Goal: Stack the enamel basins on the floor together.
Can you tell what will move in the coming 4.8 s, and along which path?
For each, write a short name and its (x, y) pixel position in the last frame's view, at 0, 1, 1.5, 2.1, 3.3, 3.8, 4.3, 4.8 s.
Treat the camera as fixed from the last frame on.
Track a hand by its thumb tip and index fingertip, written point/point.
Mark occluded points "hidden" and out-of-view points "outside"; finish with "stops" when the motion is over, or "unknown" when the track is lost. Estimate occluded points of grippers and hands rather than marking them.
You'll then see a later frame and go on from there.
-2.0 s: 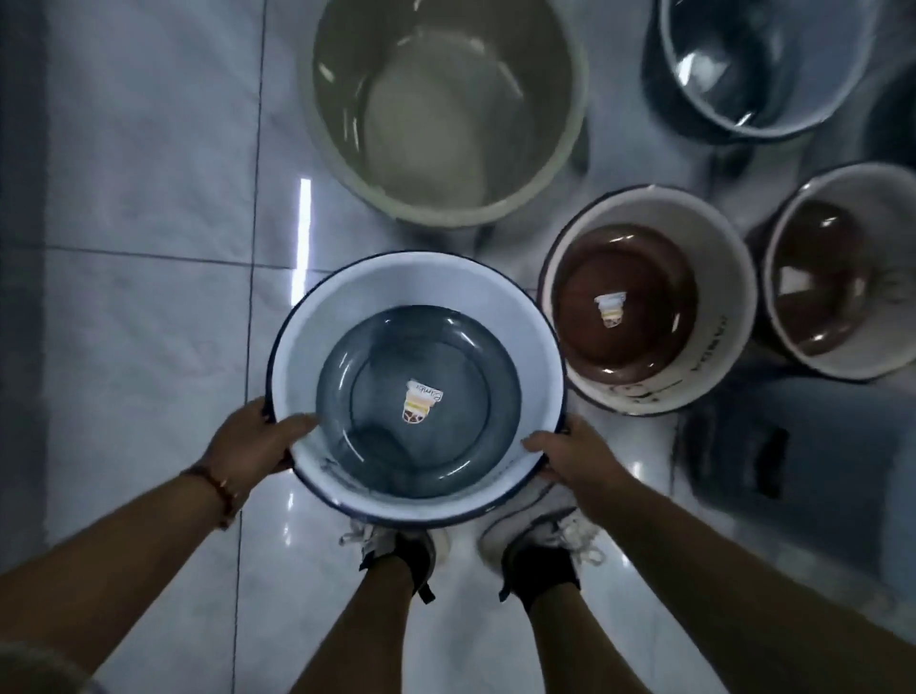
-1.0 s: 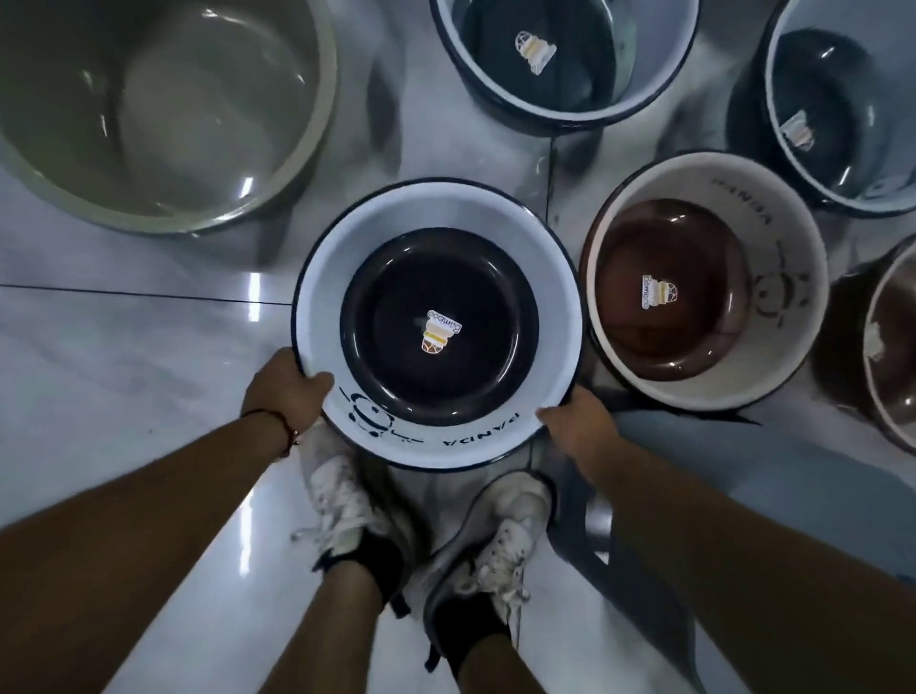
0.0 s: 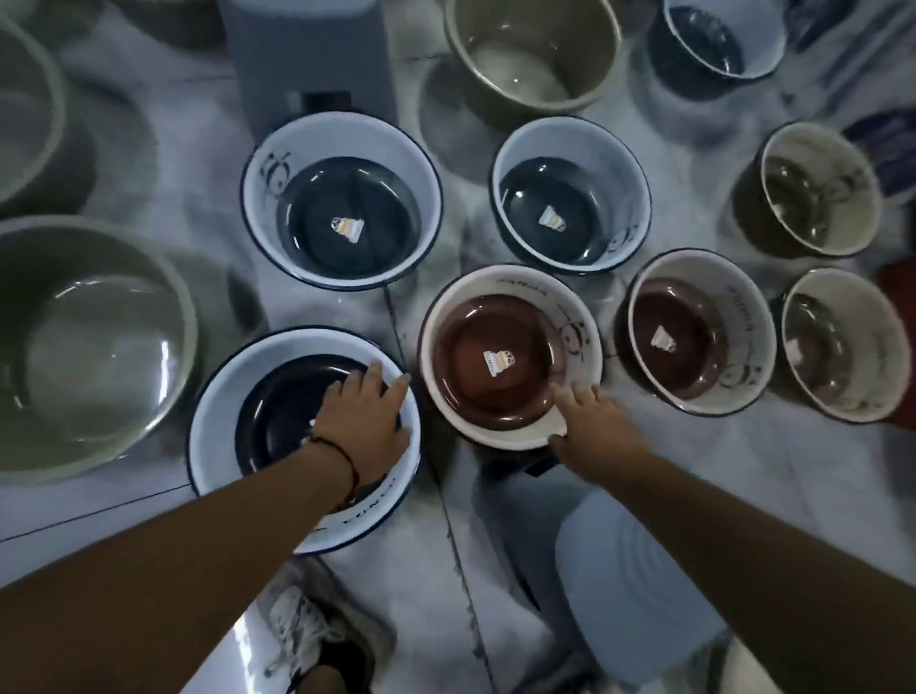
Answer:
red-brown panda enamel basin: (510, 356) (497, 385) (404, 375) (221, 470) (298, 460) stops
blue panda enamel basin: (341, 200) (341, 200) (341, 200) (341, 200) (341, 200) (341, 200) (361, 227) (365, 229)
left hand: (410, 422)/(406, 364) (424, 401)/(420, 368) (270, 422)/(275, 436) (110, 603)/(125, 606) (210, 376)/(132, 287) (214, 377)/(159, 330) (248, 371)/(212, 325) (236, 389)/(192, 347)
right hand: (548, 432)/(554, 376) (541, 432)/(544, 441) (534, 397)/(538, 365) (343, 404)/(344, 378) (342, 291)/(323, 221) (355, 313)/(352, 267) (395, 276)/(426, 247) (411, 266)/(415, 264)

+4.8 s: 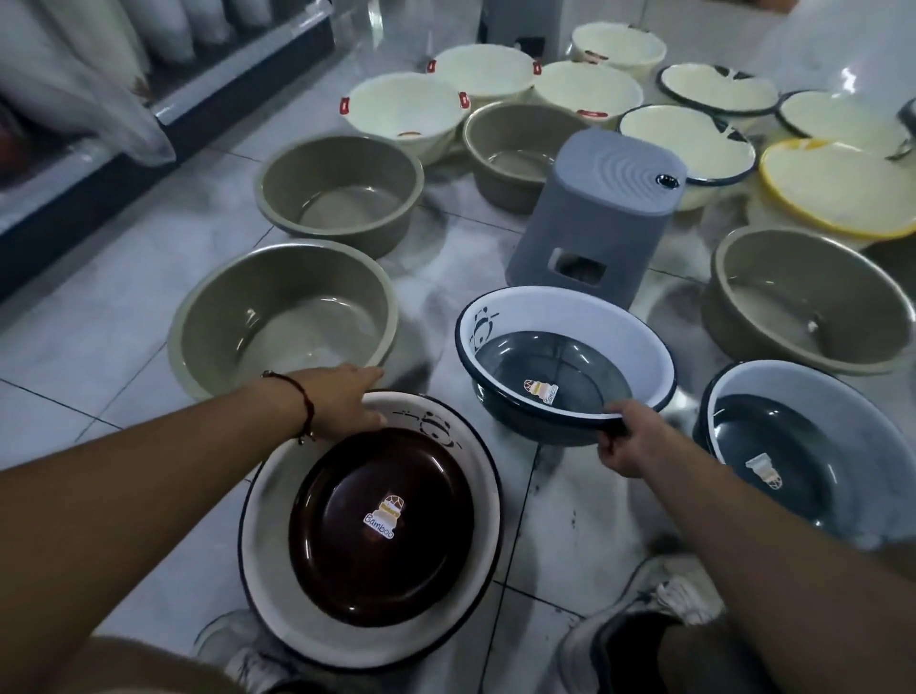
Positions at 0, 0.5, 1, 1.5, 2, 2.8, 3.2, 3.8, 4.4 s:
blue panda enamel basin: (564, 363) (415, 395) (371, 521) (427, 485) (583, 401) (594, 404) stops
blue panda enamel basin: (804, 452) (804, 452) (804, 452) (804, 452) (804, 452) (804, 452) (804, 452) (815, 470) (870, 432)
left hand: (388, 417)/(380, 365) (273, 394)/(276, 425) (240, 564)/(222, 579) (314, 531)/(314, 521) (503, 401)/(497, 367) (692, 403)/(708, 339) (694, 401)/(702, 358) (694, 421)/(702, 382) (681, 388)/(674, 367)
right hand: (596, 414)/(603, 414) (534, 434)/(540, 430) (483, 525)/(482, 524) (521, 490)/(527, 490) (687, 435)/(691, 437) (842, 540)/(883, 498) (748, 505)/(784, 484) (816, 527)/(823, 556) (873, 497)/(881, 498)

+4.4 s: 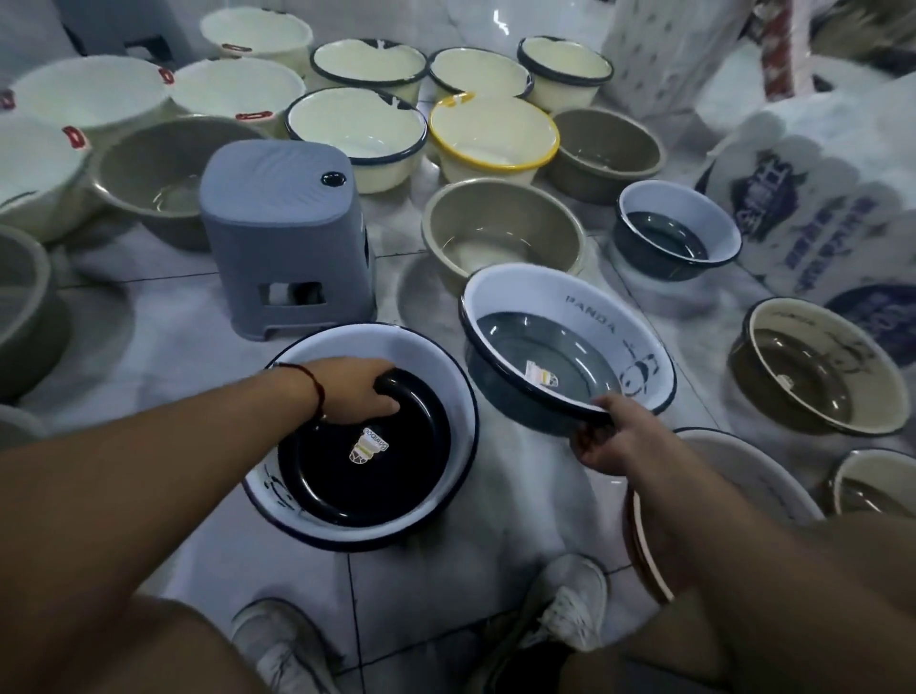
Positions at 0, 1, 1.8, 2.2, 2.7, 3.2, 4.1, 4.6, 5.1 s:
blue panda enamel basin: (565, 348) (361, 425) (510, 395) (511, 394) (511, 394) (511, 394) (511, 394) (511, 394) hidden
red-brown panda enamel basin: (723, 508) (723, 508) (723, 508) (723, 508) (723, 508) (734, 545) (702, 391) (509, 356) (534, 409)
left hand: (397, 404)/(392, 379) (264, 465)/(246, 463) (444, 419)/(447, 385) (722, 489)/(731, 421) (705, 561)/(724, 508) (650, 513)/(658, 479) (566, 467)/(592, 377) (445, 433)/(439, 413) (478, 491)/(465, 459)
right hand: (577, 409)/(580, 410) (438, 479)/(449, 471) (622, 452)/(639, 444) (858, 641)/(888, 584) (784, 674)/(804, 613) (747, 618)/(740, 650) (770, 502)/(774, 498) (574, 420)/(567, 417) (589, 491)/(602, 496)

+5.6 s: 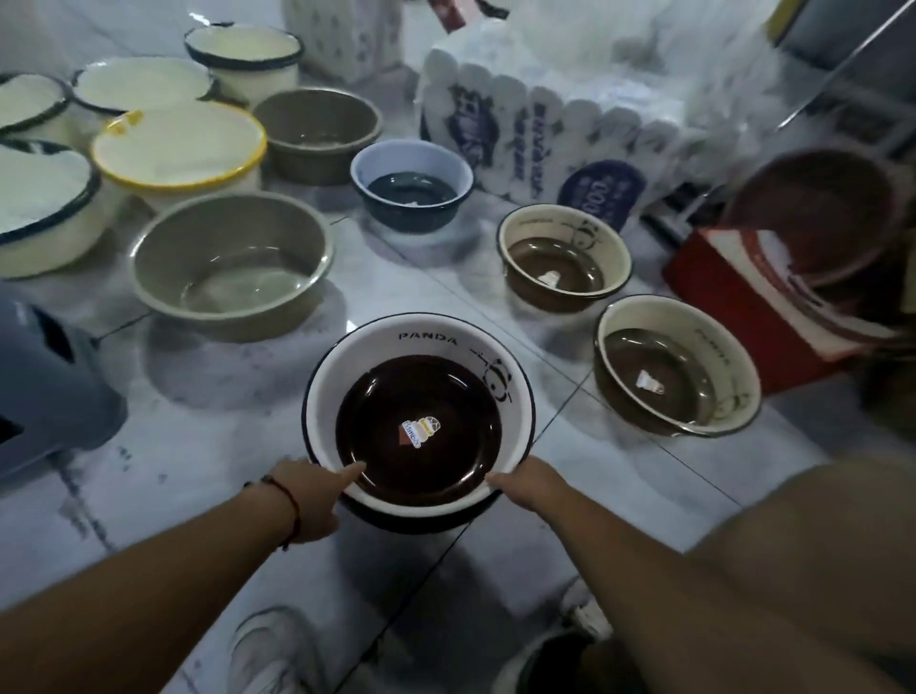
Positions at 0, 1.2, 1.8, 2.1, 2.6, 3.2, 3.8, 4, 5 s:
olive-brown panda enamel basin: (676, 366) (676, 366) (676, 366) (676, 364) (663, 380) (519, 289) (421, 362) (424, 389) (447, 360)
left hand: (344, 513)/(364, 452) (561, 438)/(549, 401) (553, 414)/(540, 393) (547, 400)/(537, 386) (529, 381)/(520, 379) (424, 285)/(392, 310) (323, 393)/(301, 412) (342, 413)/(313, 428) (454, 281)/(449, 257)
right hand: (483, 477)/(500, 471) (668, 445)/(677, 423) (637, 426)/(664, 415) (631, 425)/(654, 409) (662, 419)/(670, 421) (617, 341)/(628, 335) (535, 365)/(532, 359) (528, 396)/(527, 390) (539, 290)/(549, 283)

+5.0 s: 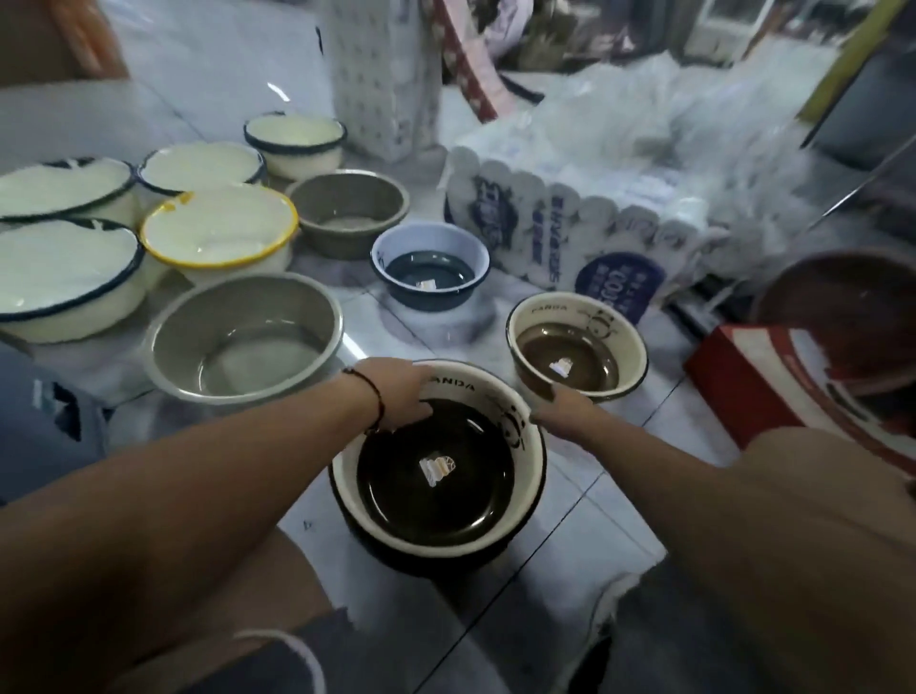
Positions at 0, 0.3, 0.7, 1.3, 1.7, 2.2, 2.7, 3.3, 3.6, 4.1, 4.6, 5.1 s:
olive-brown panda enamel basin: (577, 348) (577, 348) (577, 348) (575, 344) (574, 352) (585, 340) (479, 356) (433, 450) (443, 453) stops
small blue panda enamel basin: (429, 263) (429, 263) (429, 263) (429, 263) (429, 263) (429, 263) (429, 263) (429, 263) (429, 263) (429, 263) (429, 263) (444, 294)
left hand: (433, 405)/(433, 375) (410, 425)/(406, 371) (431, 394)/(423, 360) (494, 379)/(493, 362) (491, 380)/(491, 366) (452, 381)/(452, 361) (372, 355)/(387, 362) (369, 470)/(353, 456) (406, 445)/(408, 413) (409, 373)/(412, 326) (418, 362)/(418, 350) (416, 362)/(419, 349)
right hand: (526, 414)/(541, 402) (540, 413)/(555, 370) (543, 391)/(559, 374) (547, 384)/(562, 393) (590, 375)/(587, 390) (624, 349)/(628, 348) (574, 382)/(586, 380) (514, 500)/(531, 470) (521, 478)/(520, 456) (460, 313)/(467, 283) (428, 311)/(433, 280) (477, 319)/(484, 324)

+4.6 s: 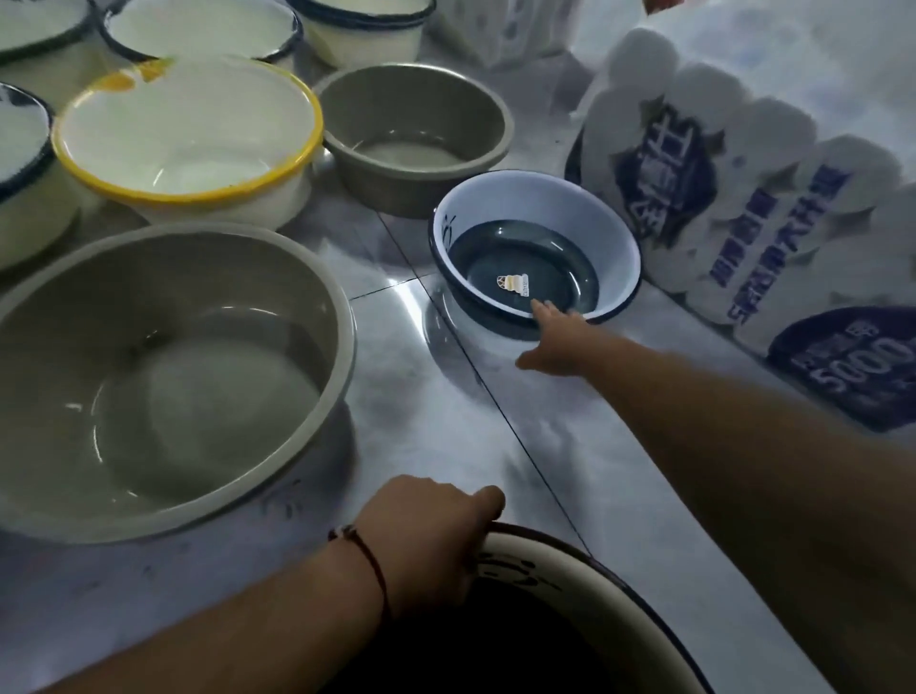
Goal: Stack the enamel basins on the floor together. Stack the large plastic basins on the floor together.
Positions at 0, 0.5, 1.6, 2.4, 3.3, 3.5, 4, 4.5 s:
small blue panda enamel basin: (534, 252) (550, 328) hidden outside outside outside hidden hidden
right hand: (516, 361)/(535, 298) (613, 406)/(618, 409) unknown

